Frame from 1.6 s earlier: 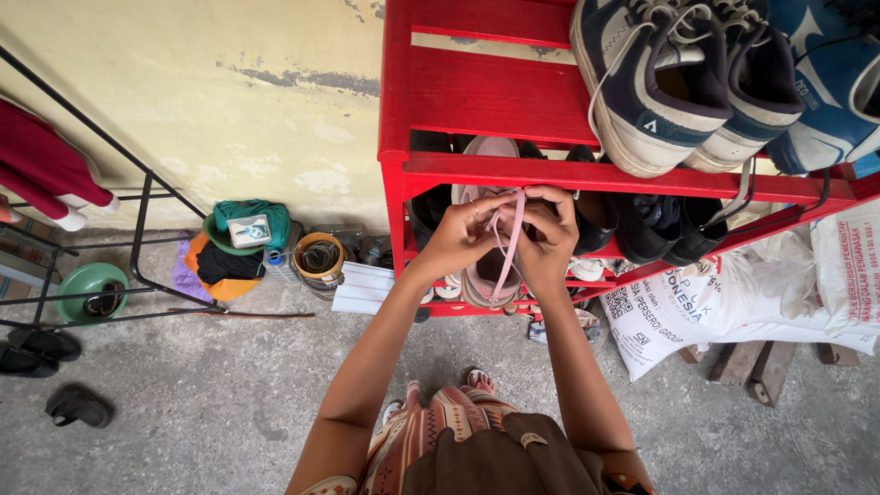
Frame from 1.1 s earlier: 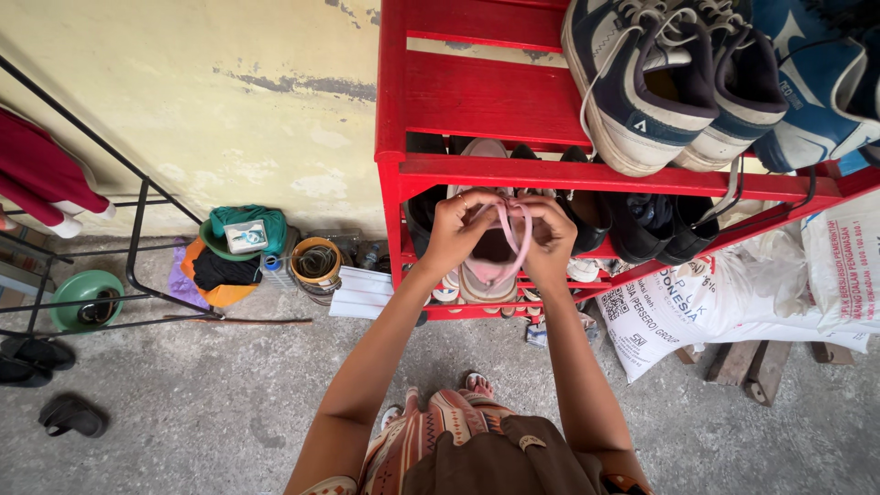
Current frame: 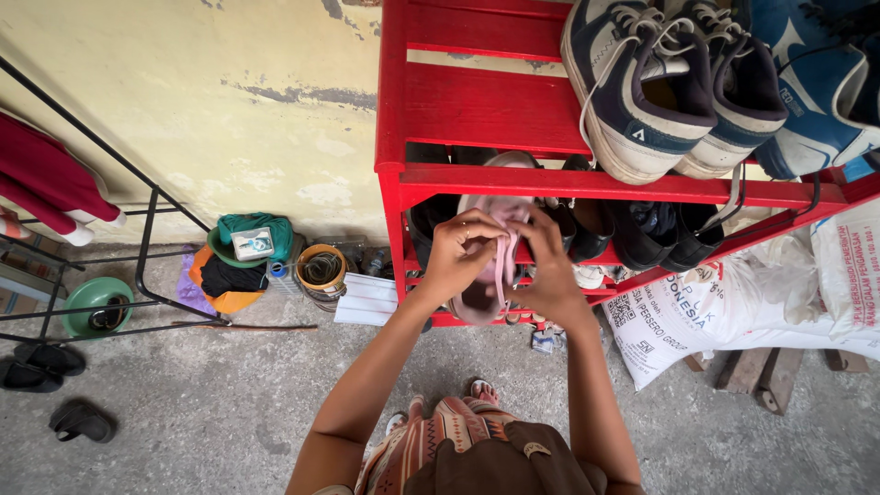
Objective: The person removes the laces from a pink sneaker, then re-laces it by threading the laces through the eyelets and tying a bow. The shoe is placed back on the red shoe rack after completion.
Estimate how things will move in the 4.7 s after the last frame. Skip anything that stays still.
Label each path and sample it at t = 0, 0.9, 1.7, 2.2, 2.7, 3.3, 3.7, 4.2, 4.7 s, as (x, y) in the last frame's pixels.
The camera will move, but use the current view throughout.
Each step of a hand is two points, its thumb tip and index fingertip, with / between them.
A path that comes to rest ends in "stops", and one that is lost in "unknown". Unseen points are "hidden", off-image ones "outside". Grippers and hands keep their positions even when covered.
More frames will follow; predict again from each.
pink sneaker: (492, 247) (540, 323) (522, 200) (550, 189) stops
pink shoelace: (505, 258) (607, 365) (569, 114) (577, 117) (579, 83) (556, 108) (558, 131) (555, 107) (567, 131)
left hand: (497, 242)/(507, 234) (579, 358)/(593, 353) (568, 47)/(582, 52) (585, 61)/(592, 53) (579, 28)/(595, 28) (425, 83)/(432, 76) (486, 95)/(498, 88) (526, 105)/(516, 110) (492, 135)/(497, 122)
right hand: (498, 288)/(513, 231) (617, 372)/(609, 320) (633, 78)/(622, 65) (590, 111)/(600, 80) (615, 39)/(592, 4) (725, 76)/(707, 61) (625, 137)/(601, 91) (653, 104)/(653, 105) (672, 127)/(673, 129)

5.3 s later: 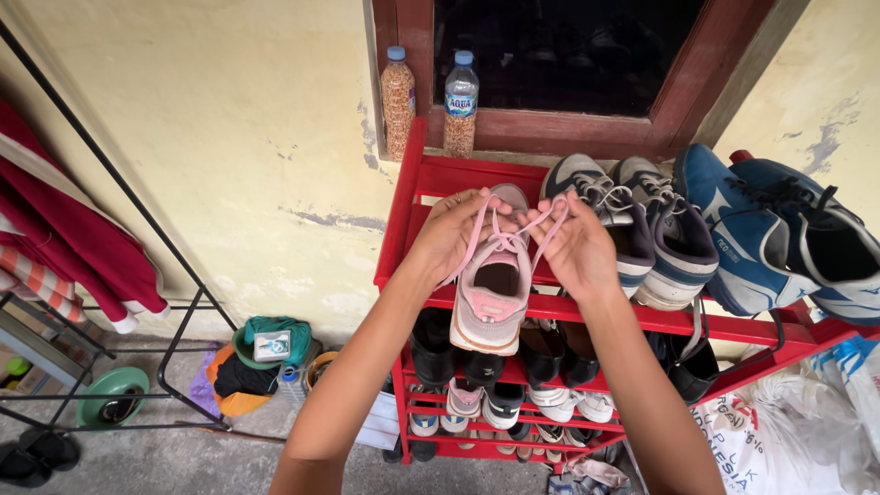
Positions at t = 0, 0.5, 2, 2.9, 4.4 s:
pink sneaker: (494, 271) (494, 271) (494, 271) (486, 268) (480, 416)
pink shoelace: (506, 234) (503, 226) (515, 231) (494, 253) (480, 421)
left hand: (483, 190)/(497, 202) (495, 202)/(510, 198) (504, 233)/(511, 227) (451, 311)/(441, 282) (471, 463)/(448, 405)
right hand: (571, 193)/(560, 204) (530, 206)/(519, 191) (515, 232)/(514, 219) (495, 323)/(516, 286) (477, 480)/(507, 434)

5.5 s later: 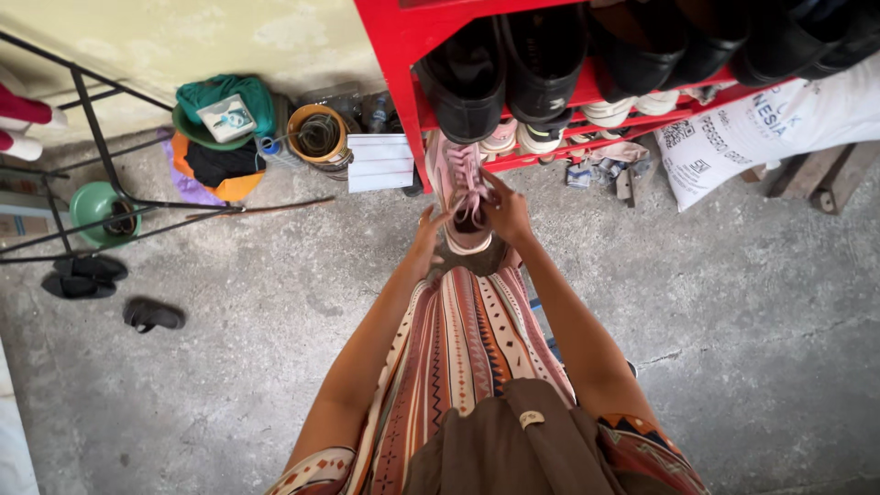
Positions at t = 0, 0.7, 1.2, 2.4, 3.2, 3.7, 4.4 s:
pink sneaker: (459, 190) (446, 162) (460, 171) (490, 177) stops
pink shoelace: (467, 182) (453, 171) hidden (354, 71) hidden hidden hidden
black sneaker with white sole: hidden hidden (610, 378) (650, 345) outside hidden hidden
black sneaker with white sole: hidden hidden (613, 417) (666, 387) outside hidden hidden
left hand: (450, 216)/(430, 207) (456, 194)/(437, 185) (465, 180)/(458, 157) (582, 356)/(587, 350) (714, 361)/(749, 343) outside outside
right hand: (487, 203)/(484, 167) (463, 195)/(472, 183) (469, 178)/(479, 159) (581, 389)/(608, 374) (757, 405)/(799, 397) outside outside

